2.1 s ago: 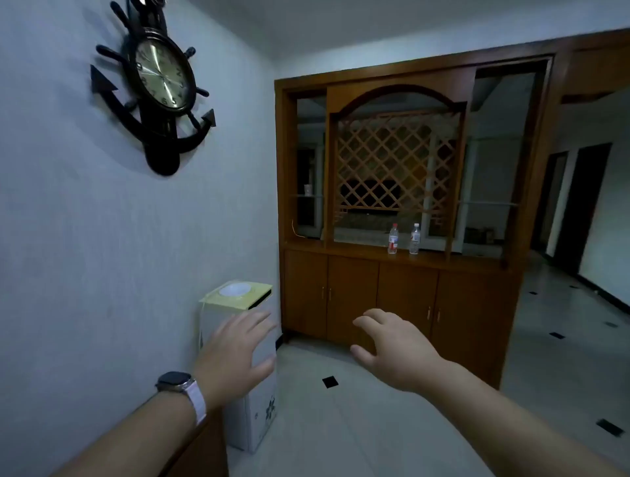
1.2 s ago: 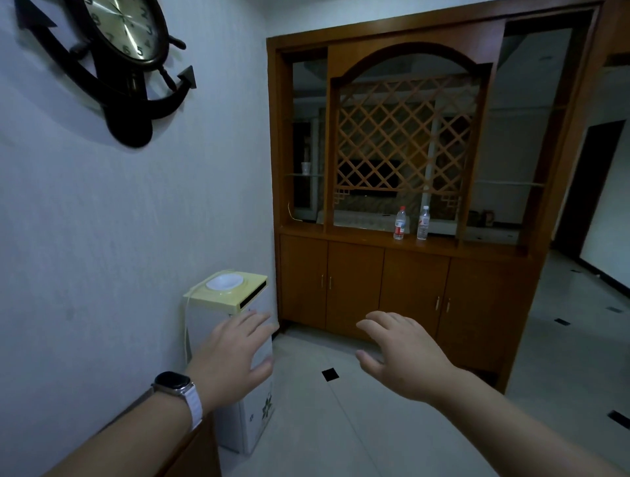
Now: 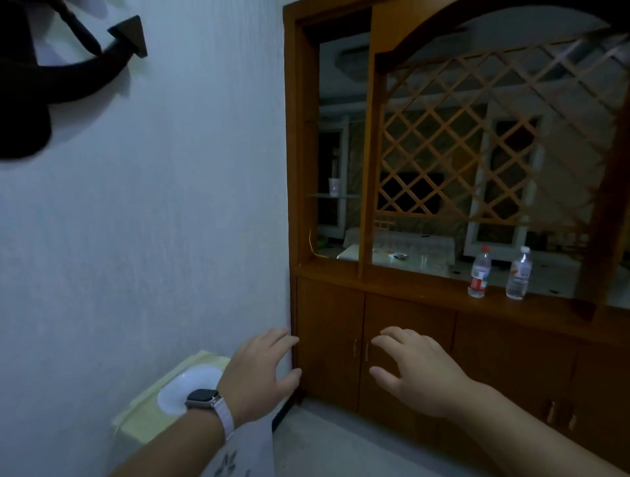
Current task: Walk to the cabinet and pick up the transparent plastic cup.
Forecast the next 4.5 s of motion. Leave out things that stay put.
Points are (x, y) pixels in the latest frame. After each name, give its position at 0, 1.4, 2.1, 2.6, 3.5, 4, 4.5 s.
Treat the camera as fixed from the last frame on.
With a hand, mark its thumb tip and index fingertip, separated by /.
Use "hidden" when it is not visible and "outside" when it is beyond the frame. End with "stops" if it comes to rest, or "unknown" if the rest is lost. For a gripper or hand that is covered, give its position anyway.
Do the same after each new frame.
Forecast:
left hand: (298, 372)/(295, 344) (323, 240)/(318, 234) (321, 198)/(318, 192) (323, 184)/(321, 181) (336, 183)/(335, 183) (334, 178)/(332, 176) (331, 187)/(330, 184)
right hand: (369, 363)/(367, 329) (351, 238)/(350, 230) (340, 196)/(343, 191) (337, 181)/(337, 187) (337, 184)/(336, 185) (337, 180)/(336, 179) (335, 191)/(332, 192)

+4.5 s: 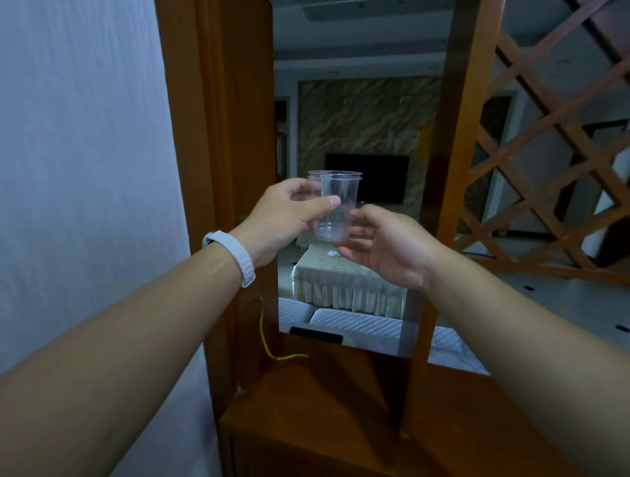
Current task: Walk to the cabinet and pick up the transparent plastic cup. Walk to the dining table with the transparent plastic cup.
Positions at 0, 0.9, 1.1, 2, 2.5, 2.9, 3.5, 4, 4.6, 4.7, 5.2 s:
transparent plastic cup: (334, 206) (423, 316) (526, 349) hidden hidden hidden hidden hidden hidden hidden hidden
left hand: (340, 200)/(326, 188) (429, 327)/(413, 290) (544, 369)/(519, 318) unknown
right hand: (348, 215)/(334, 215) (443, 333)/(426, 322) (554, 371)/(529, 354) unknown

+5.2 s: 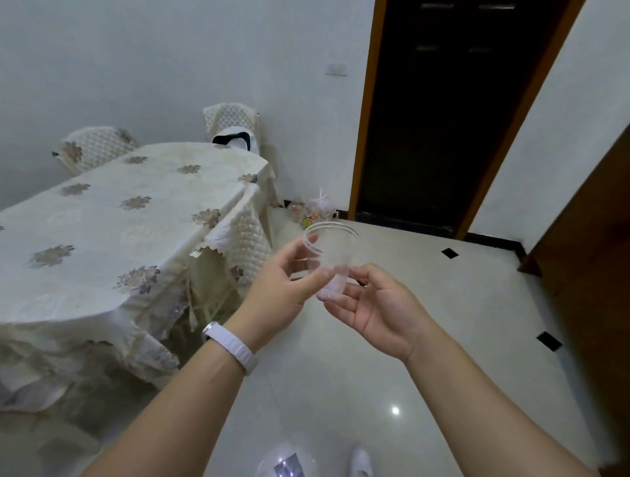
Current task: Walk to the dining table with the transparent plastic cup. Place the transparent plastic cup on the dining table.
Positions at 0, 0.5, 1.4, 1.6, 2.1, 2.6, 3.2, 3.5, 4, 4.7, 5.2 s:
transparent plastic cup: (330, 259) (358, 174) (308, 127) (304, 124) (298, 109) (283, 96) (238, 90) (223, 94) (203, 98) (199, 114) (201, 132)
left hand: (332, 272)/(321, 236) (362, 179)/(359, 160) (309, 129)/(307, 117) (304, 126)/(302, 116) (299, 112)/(296, 103) (285, 97)/(280, 91) (239, 93)/(233, 88) (224, 97)/(220, 87) (207, 99)/(199, 93) (205, 115)/(195, 112) (207, 133)/(198, 131)
right hand: (344, 273)/(330, 270) (366, 183)/(357, 183) (314, 131)/(310, 136) (309, 126)/(306, 131) (303, 111)/(298, 115) (288, 99)/(283, 102) (243, 93)/(240, 91) (227, 96)/(223, 99) (207, 99)/(204, 101) (202, 113)/(201, 117) (207, 132)/(204, 134)

